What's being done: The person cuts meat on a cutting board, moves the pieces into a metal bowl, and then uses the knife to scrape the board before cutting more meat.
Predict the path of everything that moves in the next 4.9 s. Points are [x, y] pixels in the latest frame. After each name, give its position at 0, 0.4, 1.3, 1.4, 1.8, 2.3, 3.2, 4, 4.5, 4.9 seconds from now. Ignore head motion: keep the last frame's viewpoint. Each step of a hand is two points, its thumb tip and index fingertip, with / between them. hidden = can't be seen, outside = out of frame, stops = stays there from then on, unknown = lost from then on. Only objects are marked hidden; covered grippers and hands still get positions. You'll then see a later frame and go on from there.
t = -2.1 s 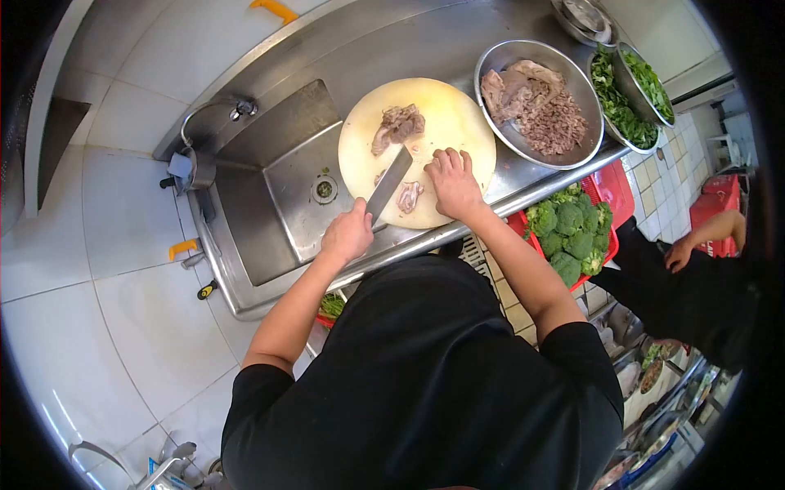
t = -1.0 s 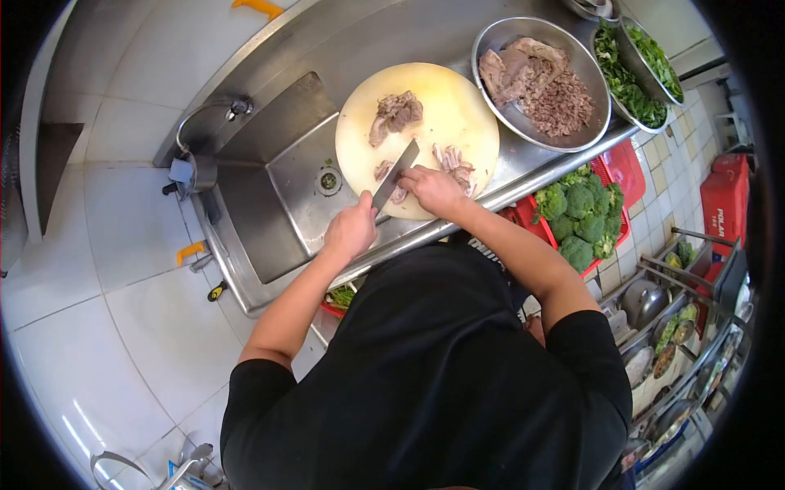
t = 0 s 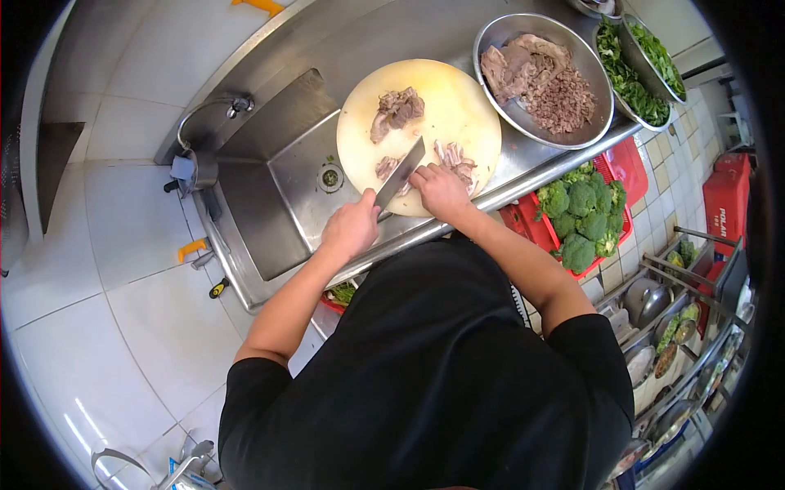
steel cleaver with wooden handle: [399, 175] [393, 174] [380, 182] [380, 182] [382, 183] [391, 182] [397, 182] [406, 186] [409, 192] [399, 205]
bunch of cooked meat slices: [406, 185] [411, 180] [403, 183] [405, 180] [409, 192] [406, 189] [410, 193] [416, 197] stops
left hand: [377, 210]/[369, 204] [371, 207]/[362, 203] [364, 213]/[355, 212] [365, 215]/[356, 212] [364, 215]/[355, 212] [367, 216]/[359, 212] [376, 216]/[366, 211] [385, 224]/[377, 220] [391, 229]/[382, 224] [382, 236]/[372, 233]

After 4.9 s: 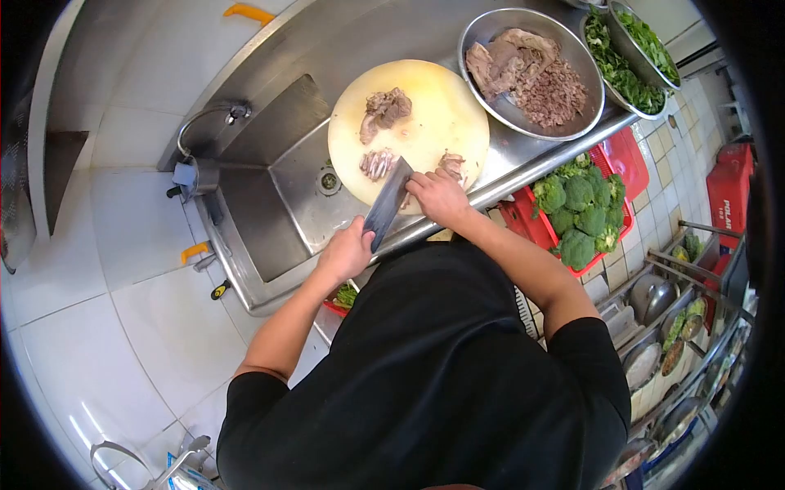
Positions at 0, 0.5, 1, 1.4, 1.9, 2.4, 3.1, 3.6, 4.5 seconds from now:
steel cleaver with wooden handle: [388, 203] [401, 192] [383, 178] [390, 179] [399, 172] [396, 191] [410, 170] [412, 173] [398, 184]
bunch of cooked meat slices: [406, 198] [452, 177] [409, 177] [404, 188] [405, 190] [408, 192] [413, 191] [416, 192] [422, 190]
left hand: [371, 234]/[362, 231] [384, 227]/[375, 223] [367, 206]/[360, 202] [375, 218]/[368, 212] [380, 210]/[373, 204] [377, 226]/[368, 219] [391, 208]/[381, 203] [393, 211]/[384, 204] [383, 218]/[375, 215]
right hand: [421, 196]/[413, 190] [448, 162]/[451, 138] [406, 174]/[408, 164] [410, 193]/[409, 184] [413, 189]/[411, 185] [417, 190]/[415, 187] [422, 190]/[419, 184] [425, 189]/[422, 185] [432, 197]/[424, 183]

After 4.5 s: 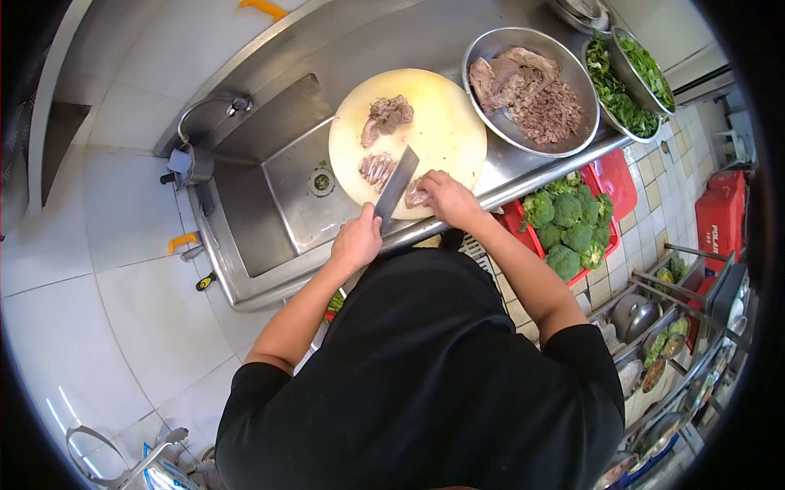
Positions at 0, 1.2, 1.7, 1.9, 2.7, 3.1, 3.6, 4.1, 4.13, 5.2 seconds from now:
steel cleaver with wooden handle: [395, 187] [405, 198] [414, 194] [418, 183] [418, 184] [333, 216] [372, 208] [371, 186] [371, 185] [400, 182]
left hand: [378, 219]/[370, 216] [380, 230]/[372, 224] [390, 228]/[383, 220] [393, 216]/[385, 207] [400, 216]/[388, 213] [338, 249]/[331, 251] [360, 247]/[352, 244] [356, 217]/[351, 211] [357, 219]/[352, 212] [387, 220]/[379, 213]
right hand: [426, 203]/[420, 189] [431, 199]/[428, 193] [431, 198]/[430, 194] [433, 198]/[431, 195] [436, 200]/[440, 194] [428, 202]/[410, 177] [422, 204]/[412, 176] [408, 203]/[413, 177] [409, 204]/[413, 177] [413, 193]/[411, 186]

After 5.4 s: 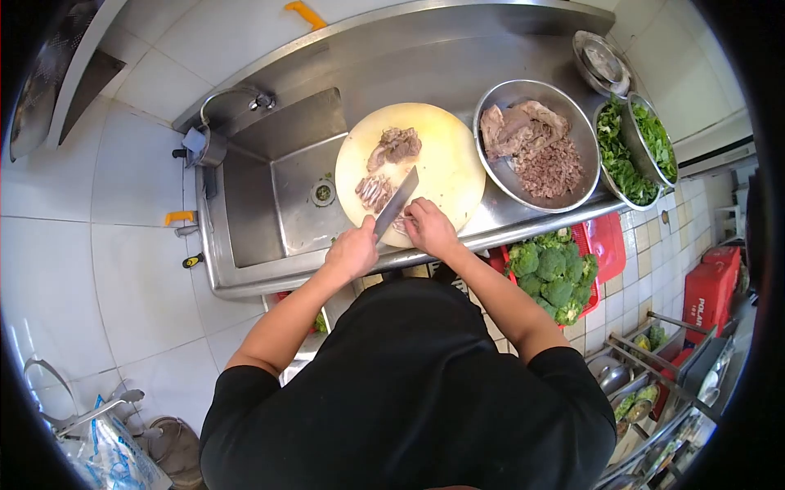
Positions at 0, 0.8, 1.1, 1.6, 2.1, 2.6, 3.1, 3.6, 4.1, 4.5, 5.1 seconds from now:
steel cleaver with wooden handle: [395, 205] [396, 225] [409, 200] [390, 195] [323, 188] [296, 198] [307, 201] [330, 205] [396, 221] [398, 229] [413, 207]
left hand: [374, 239]/[367, 230] [376, 262]/[369, 254] [392, 233]/[384, 223] [370, 231]/[361, 222] [315, 227]/[306, 221] [293, 234]/[286, 230] [299, 237]/[292, 230] [319, 240]/[313, 234] [373, 257]/[368, 249] [376, 266]/[371, 260] [393, 243]/[386, 233]
right hand: [408, 222]/[408, 216] [414, 218]/[414, 215] [414, 225]/[417, 213] [412, 255]/[412, 240] [370, 257]/[373, 252] [362, 252]/[369, 246] [369, 251]/[373, 244] [410, 236]/[409, 226] [409, 237]/[415, 221] [413, 232]/[416, 221] [422, 230]/[423, 222]

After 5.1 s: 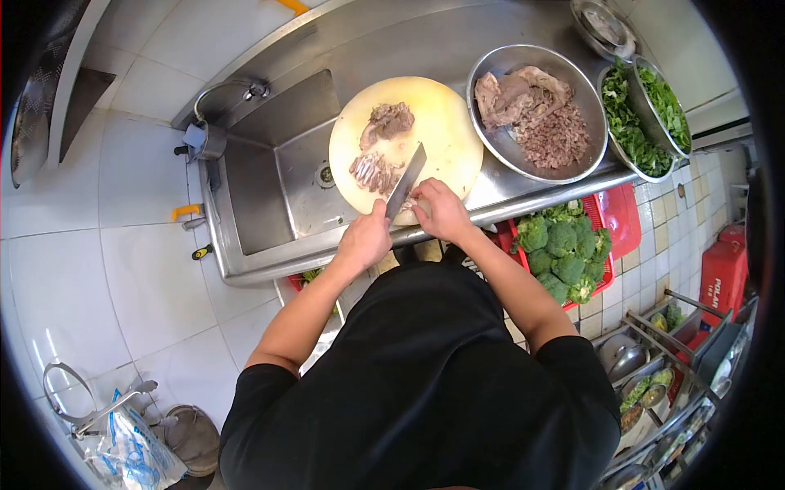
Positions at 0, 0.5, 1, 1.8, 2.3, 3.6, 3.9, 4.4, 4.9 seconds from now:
steel cleaver with wooden handle: [405, 184] [411, 185] [410, 188] [372, 242] [395, 223] [322, 197] [311, 193] [323, 194] [339, 184]
bunch of cooked meat slices: [410, 201] [413, 201] [397, 187] [393, 185] [414, 180] [533, 133] stops
bunch of cooked meat strips: [372, 171] [372, 171] [372, 171] [372, 171] [372, 171] [371, 172] [369, 172] [385, 173] [394, 185]
left hand: [386, 222]/[379, 213] [393, 225]/[385, 217] [392, 222]/[383, 216] [359, 256]/[365, 255] [388, 233]/[394, 227] [318, 219]/[322, 218] [309, 216]/[313, 218] [316, 215]/[320, 214] [325, 213]/[322, 213]
right hand: [416, 207]/[417, 198] [417, 207]/[417, 201] [421, 210]/[420, 202] [393, 197]/[392, 173] [400, 182]/[408, 167] [395, 192]/[370, 158] [396, 198]/[359, 178] [391, 188]/[384, 176] [383, 199]/[396, 178]

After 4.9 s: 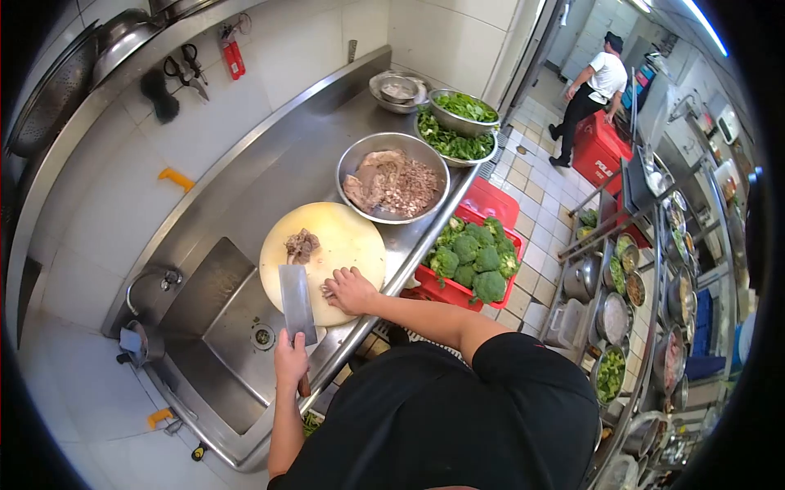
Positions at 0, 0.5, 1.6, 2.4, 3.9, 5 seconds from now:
steel cleaver with wooden handle: [297, 306] [306, 308] [313, 298] [317, 285] [325, 280] [334, 280]
left hand: [300, 334]/[296, 338] [305, 337]/[298, 339] [313, 328]/[307, 329] [313, 317]/[307, 315] [322, 311]/[314, 310] [333, 311]/[324, 310]
right hand: [332, 303]/[331, 283] [341, 302]/[338, 270] [337, 297]/[331, 282] [331, 291]/[330, 288] [339, 286]/[337, 282] [347, 273]/[345, 269]

